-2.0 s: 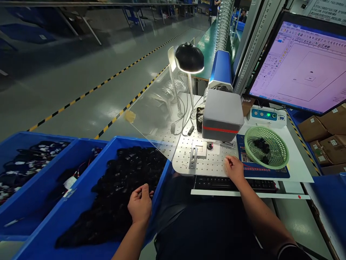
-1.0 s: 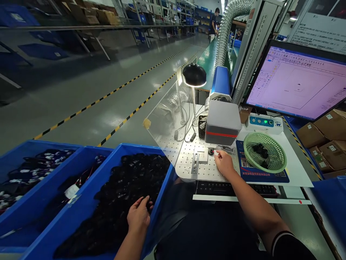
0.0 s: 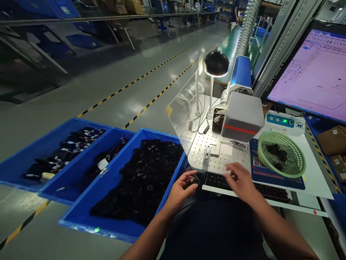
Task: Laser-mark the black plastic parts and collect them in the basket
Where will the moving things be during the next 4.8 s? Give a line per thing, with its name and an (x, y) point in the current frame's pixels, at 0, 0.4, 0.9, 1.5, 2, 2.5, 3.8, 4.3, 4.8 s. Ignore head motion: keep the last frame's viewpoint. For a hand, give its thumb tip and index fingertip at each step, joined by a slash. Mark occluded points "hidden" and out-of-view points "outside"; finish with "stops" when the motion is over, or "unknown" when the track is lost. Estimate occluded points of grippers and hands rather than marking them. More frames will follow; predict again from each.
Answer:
small black plastic part: hidden (205, 186) (225, 150) (225, 146) stops
small black plastic part: hidden hidden (165, 184) (161, 182) (161, 183) (161, 182) (161, 182) (158, 183) (157, 183)
left hand: (198, 183)/(196, 172) (208, 191)/(209, 175) (171, 179)/(168, 176) (167, 178)/(165, 179) (168, 178)/(166, 178) (168, 178)/(165, 178) (168, 178)/(166, 179) (166, 177)/(164, 179) (165, 179)/(160, 178)
right hand: (227, 174)/(224, 167) (208, 191)/(205, 190) (226, 149)/(224, 149) (223, 149)/(223, 146) (224, 148)/(223, 146) (223, 148)/(224, 146) (230, 193)/(226, 186) (236, 183)/(233, 179) (238, 161)/(236, 160)

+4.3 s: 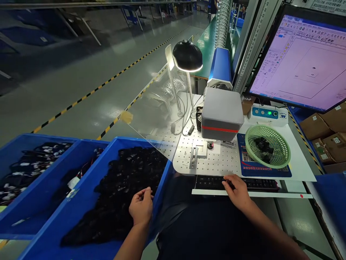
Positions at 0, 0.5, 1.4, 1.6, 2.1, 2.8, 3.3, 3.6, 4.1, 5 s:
small black plastic part: (210, 145) (210, 145) (210, 145) (210, 145) (225, 146) hidden hidden hidden hidden hidden
small black plastic part: (142, 196) (141, 196) (140, 197) (141, 196) (141, 195) (184, 196) (213, 153) (211, 147) stops
left hand: (150, 188)/(148, 190) (150, 190)/(145, 190) (151, 191)/(146, 189) (151, 191)/(147, 189) (150, 190)/(141, 188) (186, 190)/(190, 184) (148, 178)/(139, 175) (158, 175)/(139, 173) (156, 179)/(144, 181) (152, 185)/(142, 188)
right hand: (225, 183)/(223, 179) (227, 159)/(225, 158) (225, 157)/(223, 156) (214, 150)/(214, 146) (226, 148)/(226, 147) (189, 197)/(185, 195) (215, 151)/(215, 152) (210, 148)/(210, 147) stops

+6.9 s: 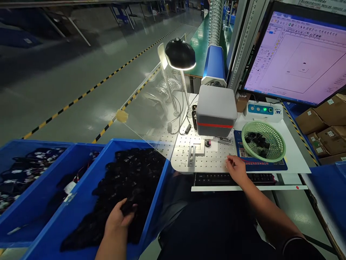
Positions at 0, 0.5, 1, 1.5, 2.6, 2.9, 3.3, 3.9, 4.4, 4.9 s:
handful of black plastic parts: (128, 207) (131, 198) (143, 203) hidden (184, 215) (158, 197) (142, 207) (145, 204) stops
small black plastic part: hidden hidden hidden hidden (193, 195) (209, 150) (209, 145) stops
left hand: (130, 199)/(123, 202) (130, 194)/(133, 186) (146, 197)/(144, 193) unknown
right hand: (227, 161)/(225, 158) (227, 158)/(226, 156) (219, 152)/(218, 149) (208, 142)/(208, 142) (200, 190)/(196, 190) (210, 149)/(210, 151) (208, 147)/(209, 143) (209, 146)/(208, 144) (209, 146)/(209, 143) (213, 153)/(213, 149)

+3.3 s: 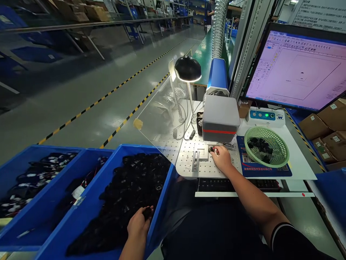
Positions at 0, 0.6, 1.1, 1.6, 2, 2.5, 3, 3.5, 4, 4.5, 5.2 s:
handful of black plastic parts: (147, 212) (149, 210) (150, 209) (149, 209) (150, 209) (149, 210) (149, 209) (148, 211) (139, 212) (165, 197) (185, 193)
small black plastic part: (212, 149) (212, 148) (212, 148) (211, 148) (211, 148) (211, 148) (211, 148) (211, 148) (211, 148) (251, 142) hidden
left hand: (147, 205)/(142, 205) (150, 204)/(145, 205) (150, 203)/(146, 205) (150, 203)/(145, 204) (150, 203)/(146, 205) (149, 205)/(142, 206) (150, 203)/(144, 204) (149, 202)/(142, 203) (142, 206)/(141, 201) (167, 190)/(168, 186) (192, 190)/(191, 181)
right hand: (212, 152)/(213, 148) (212, 151)/(212, 149) (212, 151)/(212, 148) (216, 158)/(216, 154) (227, 191)/(220, 186) (228, 178)/(224, 175) (227, 160)/(225, 159) (225, 158)/(223, 156) (212, 150)/(210, 149) (250, 145)/(253, 141) (201, 181)/(202, 181)

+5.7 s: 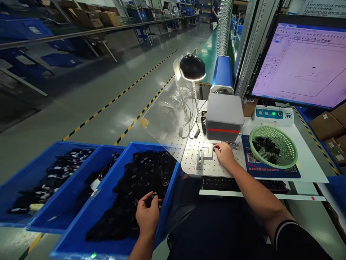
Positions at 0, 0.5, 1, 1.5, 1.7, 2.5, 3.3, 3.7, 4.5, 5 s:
right hand: (216, 148)/(215, 148) (216, 151)/(215, 146) (216, 150)/(214, 147) (216, 150)/(217, 146) (216, 150)/(216, 147) (220, 157)/(221, 153) (225, 192)/(222, 189) (228, 170)/(225, 169) (227, 159)/(226, 161) (221, 152)/(220, 149)

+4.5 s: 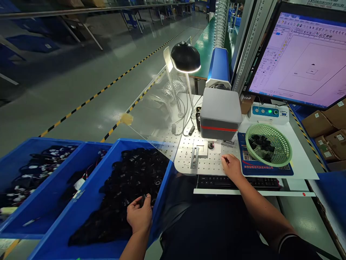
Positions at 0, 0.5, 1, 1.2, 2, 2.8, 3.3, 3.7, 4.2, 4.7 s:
handful of black plastic parts: (142, 201) (143, 200) (145, 201) (161, 196) (167, 190) (151, 197) stops
small black plastic part: (211, 145) (211, 145) (221, 147) (252, 140) hidden hidden hidden hidden hidden hidden
small black plastic part: hidden hidden hidden hidden (211, 155) (213, 145) stops
left hand: (151, 194)/(141, 197) (151, 192)/(142, 195) (150, 191)/(146, 190) (159, 186)/(164, 182) (174, 183)/(174, 180) (157, 191)/(151, 188) stops
right hand: (223, 158)/(221, 159) (217, 151)/(215, 147) (223, 148)/(223, 147) (249, 143)/(253, 140) (211, 157)/(210, 157) (212, 149)/(213, 146) (212, 148)/(212, 145) stops

